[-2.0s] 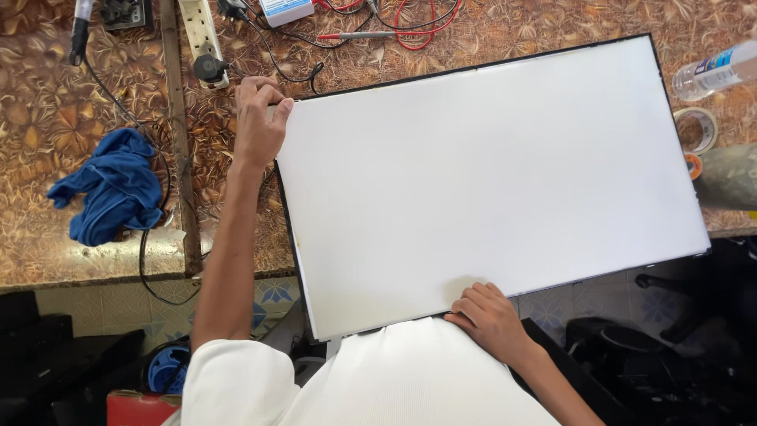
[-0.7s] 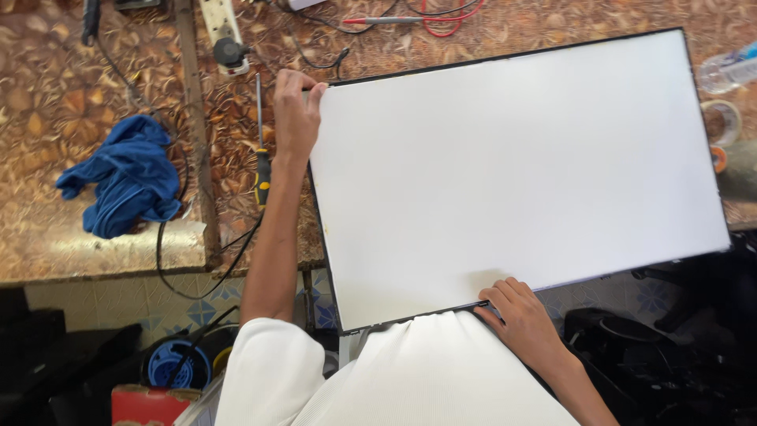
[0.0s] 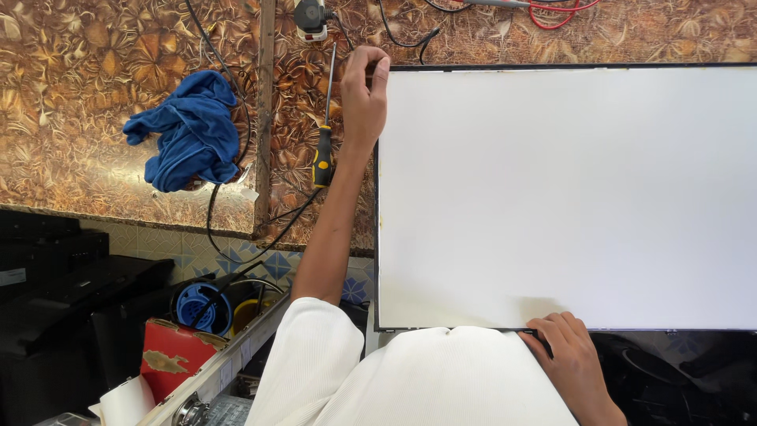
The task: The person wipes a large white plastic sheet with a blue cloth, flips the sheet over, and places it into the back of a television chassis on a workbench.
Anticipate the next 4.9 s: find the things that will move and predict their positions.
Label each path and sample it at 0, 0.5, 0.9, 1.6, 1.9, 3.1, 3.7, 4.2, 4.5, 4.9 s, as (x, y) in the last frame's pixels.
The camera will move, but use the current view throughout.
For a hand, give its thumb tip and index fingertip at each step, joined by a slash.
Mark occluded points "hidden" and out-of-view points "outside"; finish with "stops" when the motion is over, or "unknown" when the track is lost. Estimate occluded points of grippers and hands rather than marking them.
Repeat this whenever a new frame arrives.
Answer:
large white plastic sheet: (597, 198) (600, 200) (604, 206) (607, 207) (611, 202) (608, 204) (612, 206) (613, 204) (611, 202) (597, 176)
left hand: (388, 68)/(394, 71) (379, 76)/(390, 76) (373, 65)/(385, 74) (403, 74)/(396, 75) (402, 67)/(398, 70) (399, 68)/(402, 47) (425, 63)/(416, 69) (419, 61)/(416, 68) (407, 64)/(416, 62) (404, 57)/(408, 52)
right hand: (523, 340)/(531, 334) (522, 339)/(530, 334) (522, 340)/(530, 335) (520, 339)/(528, 333) (518, 338)/(526, 333) (520, 338)/(527, 330) (517, 338)/(525, 330) (517, 338)/(524, 330) (522, 302)/(527, 290) (445, 54)/(452, 42)

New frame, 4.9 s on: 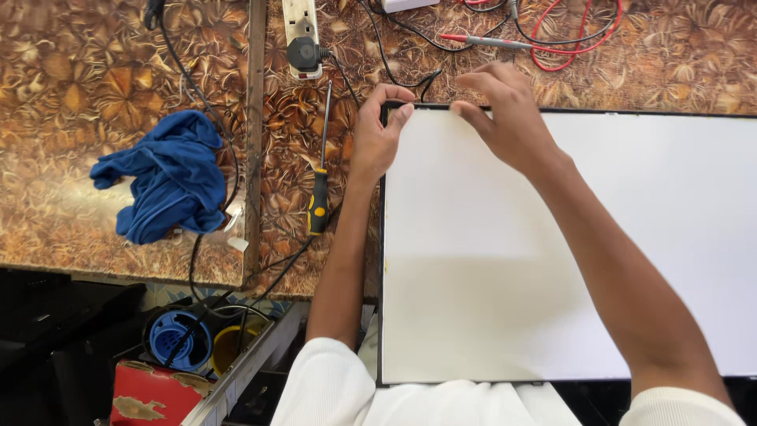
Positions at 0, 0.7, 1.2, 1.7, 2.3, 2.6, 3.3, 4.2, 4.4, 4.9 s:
large white plastic sheet: (615, 246) (578, 204) (585, 213) (588, 217) (592, 217) (603, 216) (594, 236) (579, 241) (573, 243) (575, 247)
left hand: (409, 112)/(412, 106) (405, 106)/(405, 102) (401, 107)/(400, 100) (401, 106)/(399, 101) (407, 111)/(400, 102) (406, 108)/(400, 101) (414, 113)/(401, 107) (411, 117)/(403, 113) (404, 115)/(397, 112) (414, 160)/(412, 137)
right hand: (454, 114)/(460, 99) (425, 109)/(422, 112) (425, 113)/(426, 117) (425, 112)/(426, 119) (430, 118)/(425, 119) (485, 116)/(482, 109) (612, 121)/(613, 126) (627, 191)/(622, 174) (598, 308)/(599, 315) (748, 394)/(747, 375)

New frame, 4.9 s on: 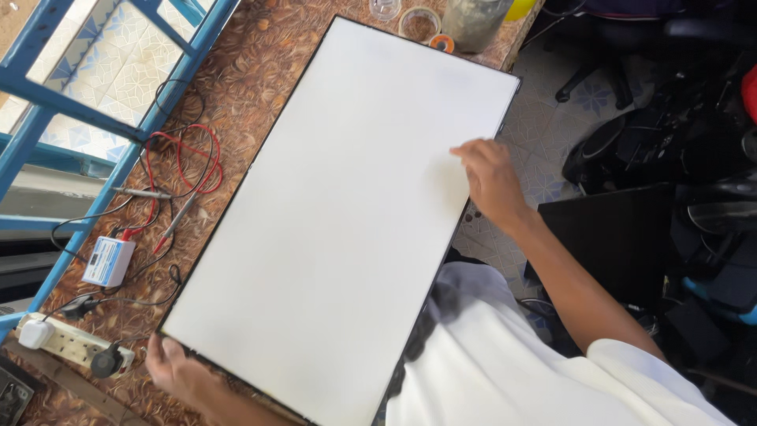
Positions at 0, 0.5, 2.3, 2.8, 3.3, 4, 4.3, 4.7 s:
large white plastic sheet: (343, 219) (335, 216) (342, 202) (335, 211) (339, 217) stops
left hand: (167, 344)/(154, 335) (243, 409)/(222, 419) (289, 412)/(276, 407) (300, 404)/(291, 418) (299, 423)/outside outside (307, 420)/outside (315, 425)/outside
right hand: (464, 166)/(451, 160) (472, 92)/(464, 75) unknown

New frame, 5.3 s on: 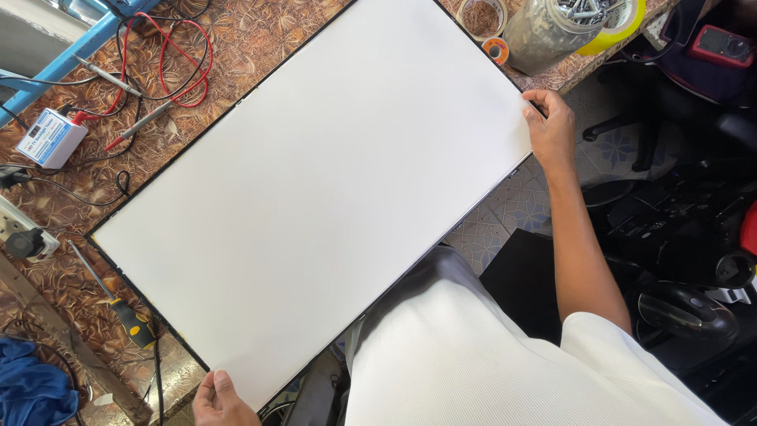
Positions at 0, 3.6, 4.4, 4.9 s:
large white plastic sheet: (319, 199) (269, 223) (275, 213) (332, 167)
left hand: (218, 377)/(213, 384) outside/(232, 413) outside/(234, 412) (239, 401)/(232, 406)

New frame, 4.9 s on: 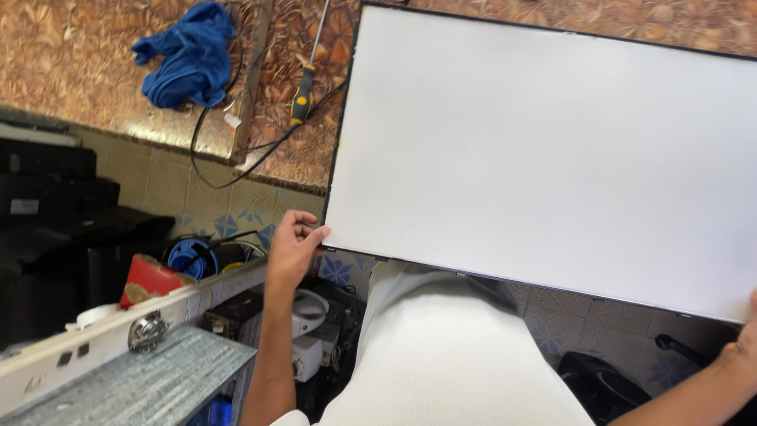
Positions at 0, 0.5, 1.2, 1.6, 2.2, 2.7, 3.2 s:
large white plastic sheet: (558, 160) (552, 167) (540, 166) stops
left hand: (327, 234)/(318, 230) (325, 236)/(320, 244) (294, 192)/(291, 189) (282, 201)/(294, 205) (280, 182)/(283, 175) (286, 193)/(295, 189) (219, 241)/(224, 236)
right hand: outside outside/(756, 309) outside/(740, 359) (673, 349)/(675, 341) (582, 307)/(573, 306) (500, 288)/(494, 278) (491, 275)/(485, 281)

